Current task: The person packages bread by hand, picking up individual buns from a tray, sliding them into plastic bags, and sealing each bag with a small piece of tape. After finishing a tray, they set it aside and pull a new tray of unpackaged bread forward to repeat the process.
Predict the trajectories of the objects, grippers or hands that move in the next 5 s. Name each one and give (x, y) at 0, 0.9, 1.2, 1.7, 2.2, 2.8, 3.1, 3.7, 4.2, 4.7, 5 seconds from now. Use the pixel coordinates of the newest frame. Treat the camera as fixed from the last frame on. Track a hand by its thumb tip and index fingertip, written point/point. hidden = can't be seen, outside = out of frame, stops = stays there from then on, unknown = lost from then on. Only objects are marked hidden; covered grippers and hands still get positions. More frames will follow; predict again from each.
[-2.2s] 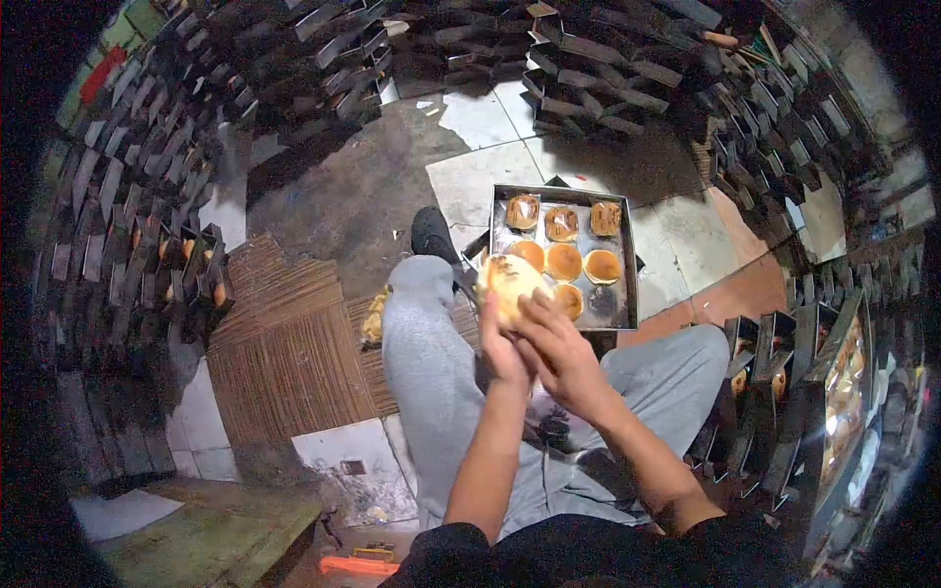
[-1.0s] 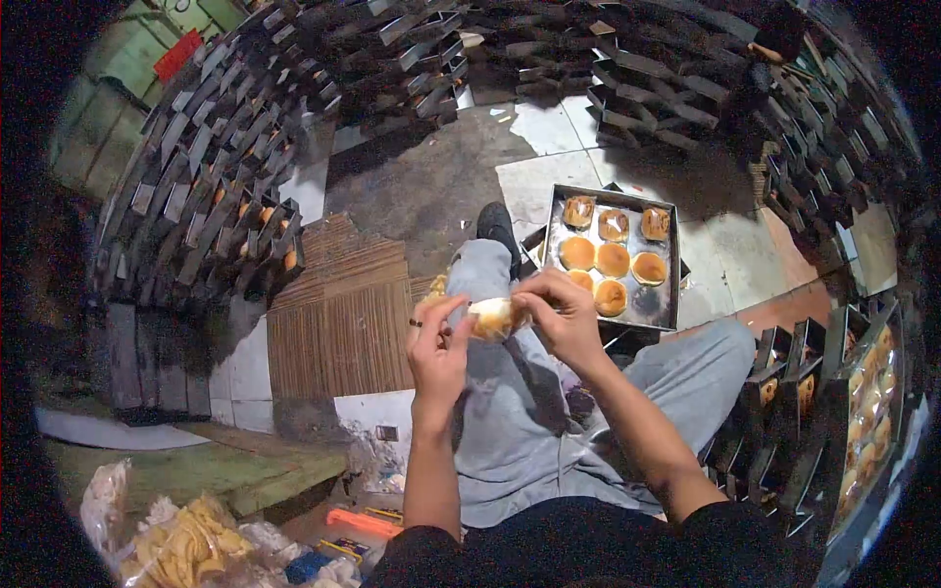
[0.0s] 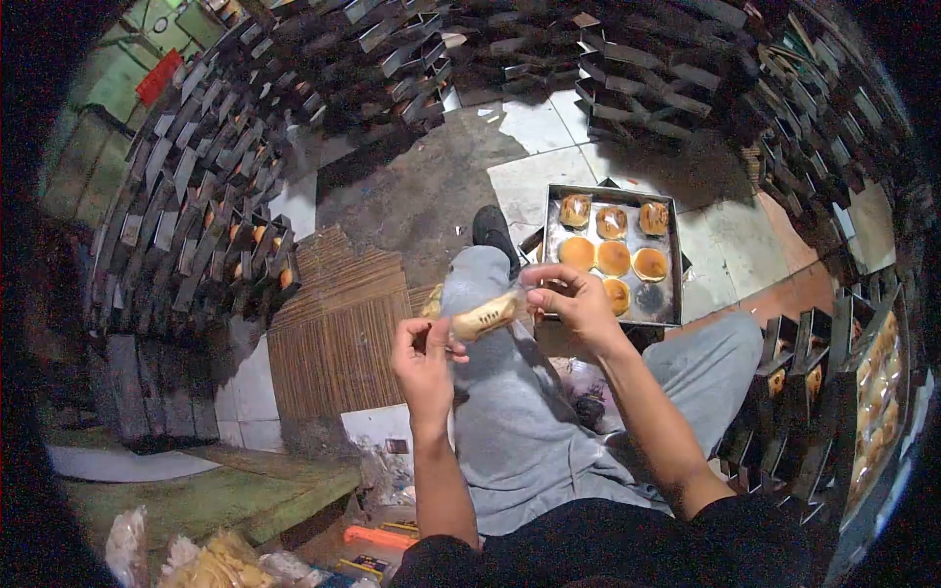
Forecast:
golden bun in clear bag: (487, 316) (499, 344) (487, 348) (487, 359) (492, 345) (516, 344) (480, 346) (592, 310) (646, 299) stops
clear printed plastic bag: hidden hidden hidden hidden hidden hidden hidden hidden (592, 373) (618, 387) (614, 363)
left hand: (442, 318)/(439, 328) (444, 322)/(437, 331) (456, 337)/(449, 345) (457, 358)/(449, 363) (452, 348)/(446, 353) (467, 311)/(452, 320) (456, 363)/(448, 361) (561, 313)/(550, 305) (575, 403)/(578, 389) (599, 377)/(594, 371) (598, 341)/(620, 325)
right hand: (530, 290)/(525, 284) (583, 260)/(569, 263) (572, 313)/(571, 307) (532, 322)/(520, 319) (525, 327)/(520, 324) (525, 286)/(530, 290) (513, 334)/(508, 347) (613, 291)/(612, 283) (602, 346)/(601, 338) (639, 363)/(640, 354) (623, 379)/(628, 345)

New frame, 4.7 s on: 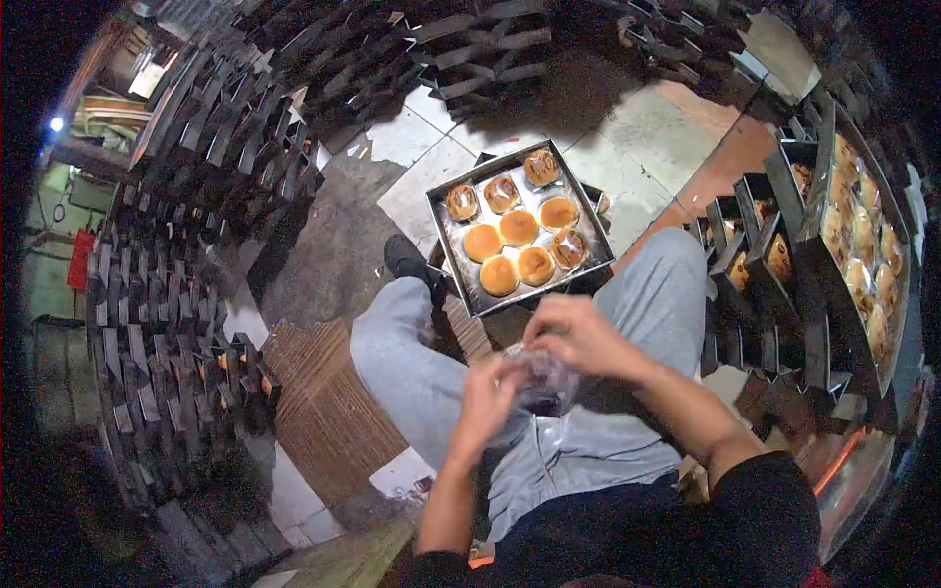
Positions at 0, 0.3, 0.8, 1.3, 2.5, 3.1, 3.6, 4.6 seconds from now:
round golden bun: (559, 213) (559, 213) (559, 213) (552, 217) (398, 323) (369, 321) (376, 331) (403, 391)
clear printed plastic bag: (535, 376) (512, 360) (412, 278) (338, 273) (417, 312) (381, 311) (388, 315) (417, 381)
left hand: (518, 371)/(513, 366) (493, 343)/(504, 319) (396, 284)/(413, 274) (311, 305)/(324, 277) (382, 338)/(396, 307) (350, 342)/(371, 299) (343, 366)/(358, 309) (365, 412)/(360, 406)
right hand: (537, 349)/(533, 341) (523, 375)/(512, 340) (439, 339)/(422, 291) (541, 202)/(548, 194) (427, 363)/(399, 340) (443, 407)/(446, 401) (421, 444)/(423, 423) (429, 358)/(428, 357)

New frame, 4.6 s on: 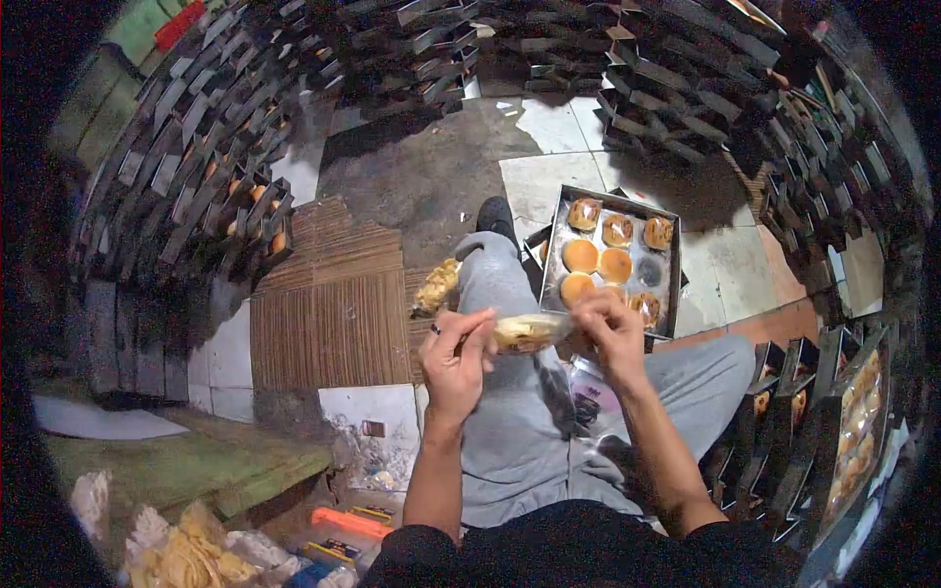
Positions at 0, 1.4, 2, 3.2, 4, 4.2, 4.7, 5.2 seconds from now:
round golden bun: (526, 331) (504, 331) (642, 287) (655, 275) stops
round golden bun: (610, 303) (610, 303) (610, 303) (610, 303) (610, 303) (608, 301) (603, 317) (611, 328)
clear printed plastic bag: (526, 331) (496, 333) (640, 289) (655, 275) stops
clear printed plastic bag: hidden hidden hidden (625, 371) (508, 200) (517, 195) (527, 199) (541, 245)
left hand: (492, 328)/(493, 319) (482, 331)/(459, 307) (583, 356)/(577, 357) (619, 356)/(650, 337) (496, 181)/(509, 182) (504, 180)/(512, 180) (521, 182)/(528, 183) (511, 211)/(534, 208)
right hand: (579, 316)/(575, 315) (556, 312)/(539, 310) (661, 280)/(656, 281) (622, 391)/(635, 342) (599, 320)/(600, 327) (611, 285)/(614, 292) (617, 296)/(613, 307) (648, 330)/(632, 302)

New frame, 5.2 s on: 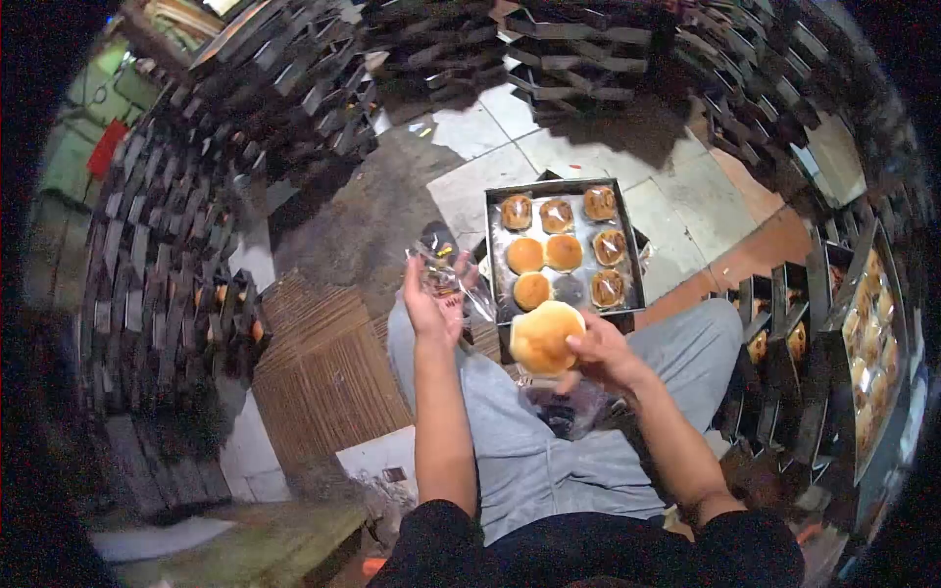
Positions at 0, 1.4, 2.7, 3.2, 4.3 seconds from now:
round golden bun: (547, 338) (488, 302) (434, 343) (428, 347) (569, 291)
clear printed plastic bag: (448, 279) (490, 301) (437, 341) (428, 347) (569, 291)
left hand: (406, 260)/(431, 245) (447, 300)/(487, 280) (386, 367)/(381, 380) (410, 372)/(388, 342) (513, 369)/(515, 360)
right hand: (573, 338)/(555, 308) (524, 410)/(526, 404) (464, 324)/(468, 332) (490, 336)/(477, 329) (559, 398)/(564, 372)

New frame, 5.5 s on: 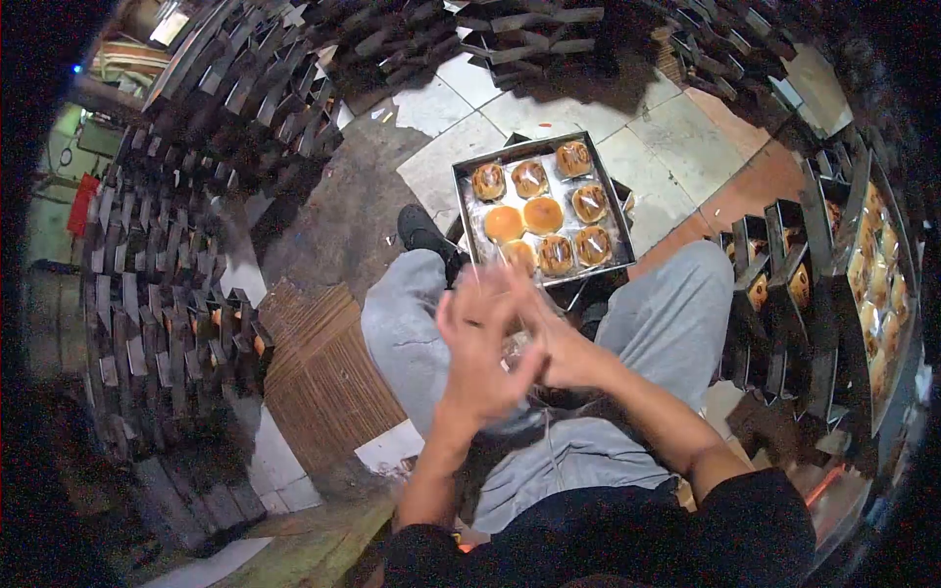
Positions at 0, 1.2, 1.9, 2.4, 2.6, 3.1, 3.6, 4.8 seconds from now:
round golden bun: (516, 257) (501, 261) (455, 308) (434, 289) (404, 316) (415, 377) (455, 383) (509, 272)
clear printed plastic bag: (510, 338) (405, 272) (455, 297) (444, 285) (414, 308) (425, 367) (464, 375) (510, 272)
left hand: (532, 338)/(516, 289) (363, 272)/(382, 246) (415, 308)/(434, 280) (401, 298)/(432, 268) (361, 339)/(397, 300) (385, 386)/(372, 375) (380, 374)/(376, 382) (517, 354)/(509, 339)
right hand: (513, 358)/(499, 287) (503, 261)/(512, 244) (473, 355)/(452, 313) (483, 407)/(488, 401) (470, 368)/(462, 352) (418, 370)/(415, 361) (420, 327)/(426, 329) (513, 269)/(533, 261)

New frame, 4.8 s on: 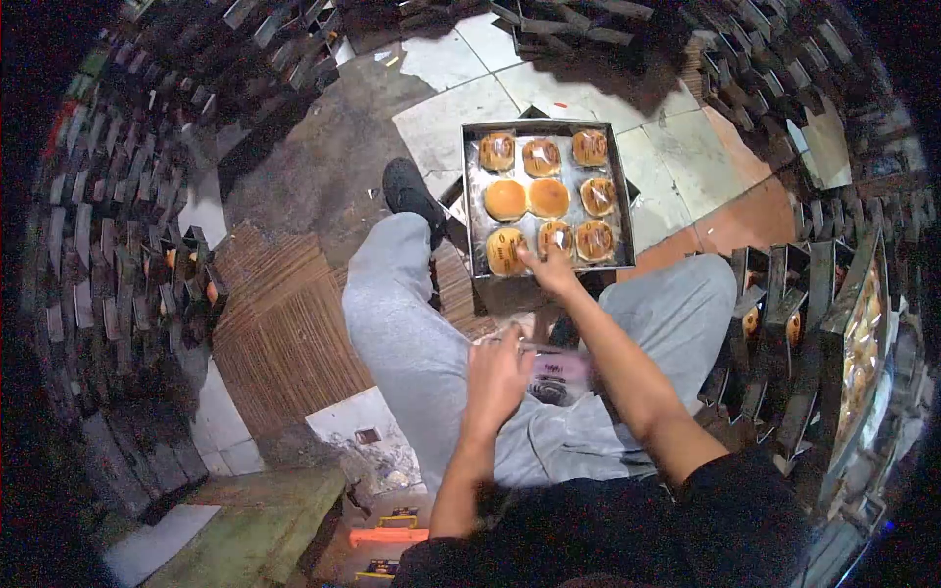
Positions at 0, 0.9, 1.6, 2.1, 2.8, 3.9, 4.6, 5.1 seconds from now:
round golden bun: (506, 200) (506, 200) (506, 200) (502, 201) (518, 222) (480, 330) (457, 296) (489, 298)
clear printed plastic bag: hidden (580, 351) (377, 236) (387, 209) (407, 224) (440, 270) (425, 259) (476, 273)
left hand: (526, 349)/(516, 331) (560, 334)/(566, 314) (361, 234)/(378, 213) (357, 219)/(375, 202) (389, 220)/(405, 201) (395, 272)/(442, 233) (399, 275)/(411, 246) (437, 294)/(478, 260)
right hand: (521, 252)/(539, 246) (617, 358)/(610, 331) (473, 301)/(457, 263) (490, 201)/(481, 191) (503, 217)/(505, 213) (527, 378)/(494, 353) (482, 344)/(464, 309) (511, 350)/(498, 310)

